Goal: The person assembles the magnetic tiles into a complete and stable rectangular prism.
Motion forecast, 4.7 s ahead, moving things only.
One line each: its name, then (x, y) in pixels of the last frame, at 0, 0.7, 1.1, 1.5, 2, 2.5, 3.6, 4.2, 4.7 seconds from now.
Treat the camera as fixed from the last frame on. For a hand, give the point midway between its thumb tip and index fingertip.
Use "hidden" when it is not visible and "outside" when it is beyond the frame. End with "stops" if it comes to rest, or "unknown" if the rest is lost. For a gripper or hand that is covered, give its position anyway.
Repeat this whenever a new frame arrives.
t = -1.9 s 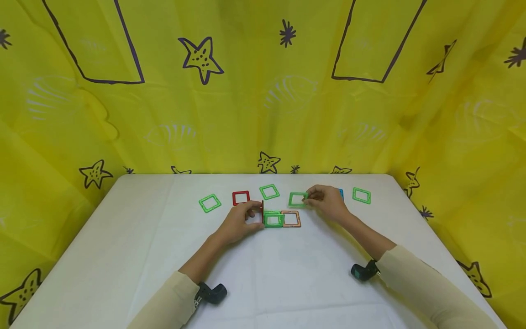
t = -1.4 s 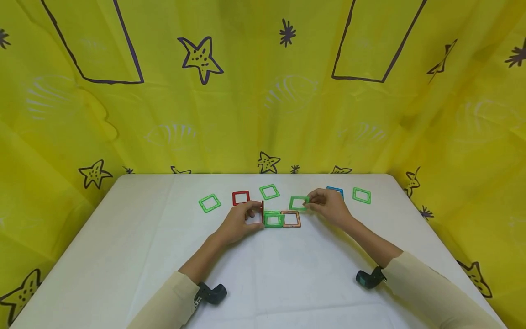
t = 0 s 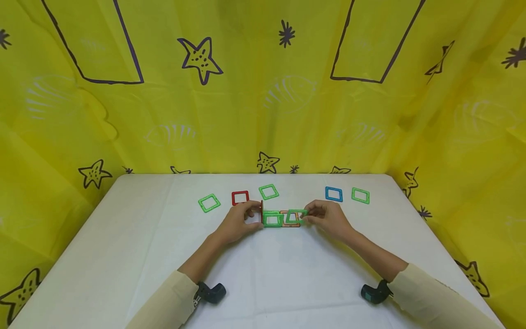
green square magnetic tile: (296, 217) (291, 220) (291, 220) (291, 220) (291, 222) (286, 227) hidden hidden hidden
right hand: (309, 218) (304, 221) (304, 222) (303, 223) (301, 228) (294, 236) (274, 248) (294, 222) (309, 214)

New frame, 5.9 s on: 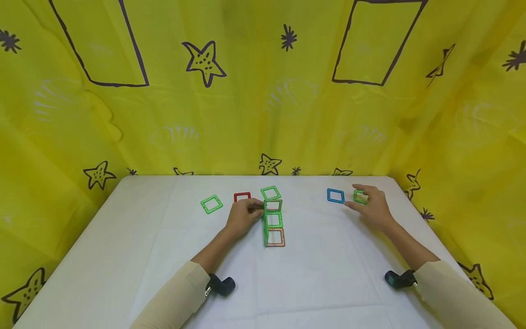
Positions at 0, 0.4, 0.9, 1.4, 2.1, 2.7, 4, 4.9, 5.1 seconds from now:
green square magnetic tile: (361, 196) (361, 196) (361, 196) (362, 197) (362, 196) (359, 199) (343, 201) (323, 210) (319, 212)
right hand: (354, 195) (361, 195) (368, 195) (370, 198) (369, 198) (370, 200) (351, 205) (331, 216) (327, 219)

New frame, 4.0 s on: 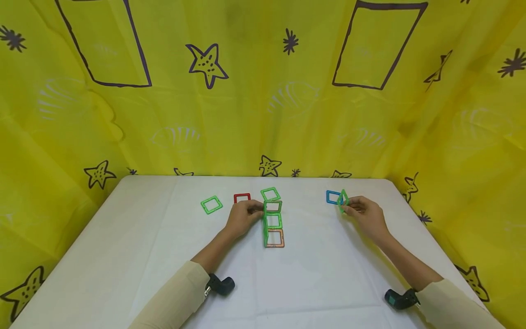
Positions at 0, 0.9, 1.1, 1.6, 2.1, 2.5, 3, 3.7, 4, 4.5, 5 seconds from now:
green square magnetic tile: (343, 202) (323, 211) (319, 213) (309, 215) (300, 216) (296, 216) (290, 216) (285, 215) stops
right hand: (349, 206) (330, 218) (326, 220) (316, 223) (307, 224) (302, 225) (296, 225) (291, 224) stops

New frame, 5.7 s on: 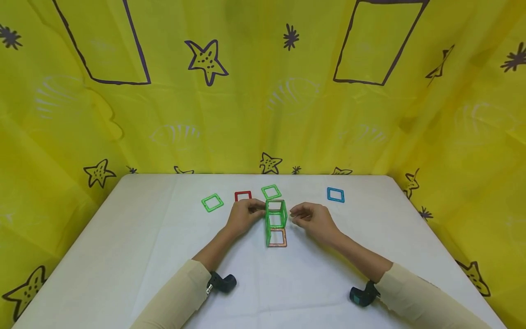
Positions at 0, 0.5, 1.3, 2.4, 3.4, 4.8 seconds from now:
blue square magnetic tile: (335, 195) (335, 195) (335, 195) (335, 194) (336, 194) (325, 198)
right hand: (296, 218) (308, 207) (326, 196) (344, 192) (347, 194) (334, 203)

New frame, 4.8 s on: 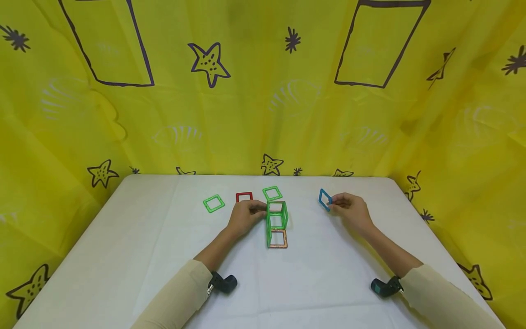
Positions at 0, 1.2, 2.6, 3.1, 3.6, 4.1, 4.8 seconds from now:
blue square magnetic tile: (325, 199) (312, 218) (291, 234) stops
right hand: (335, 205) (316, 228) (296, 245) stops

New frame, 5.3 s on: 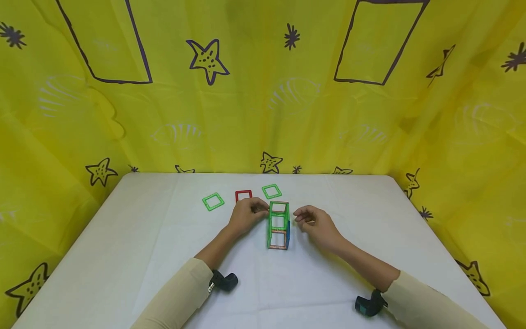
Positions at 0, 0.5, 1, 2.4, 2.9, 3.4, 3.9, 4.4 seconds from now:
magnetic tile assembly: (279, 225) (279, 225) (282, 227) (287, 229) (288, 230) (290, 231) (289, 226) (290, 220)
blue square magnetic tile: (288, 235) (288, 235) (289, 239) (288, 243) (289, 244) (289, 244) (283, 237) (280, 228)
green square magnetic tile: (213, 201) (213, 201) hidden (214, 198) (217, 196) (220, 196) (224, 197) (231, 197)
left hand: (272, 212) (267, 205) (239, 195) (221, 196) (225, 194) (224, 194) (228, 196) (234, 196)
right hand: (301, 221) (295, 209) (299, 212) (302, 218) (304, 216) (308, 219) stops

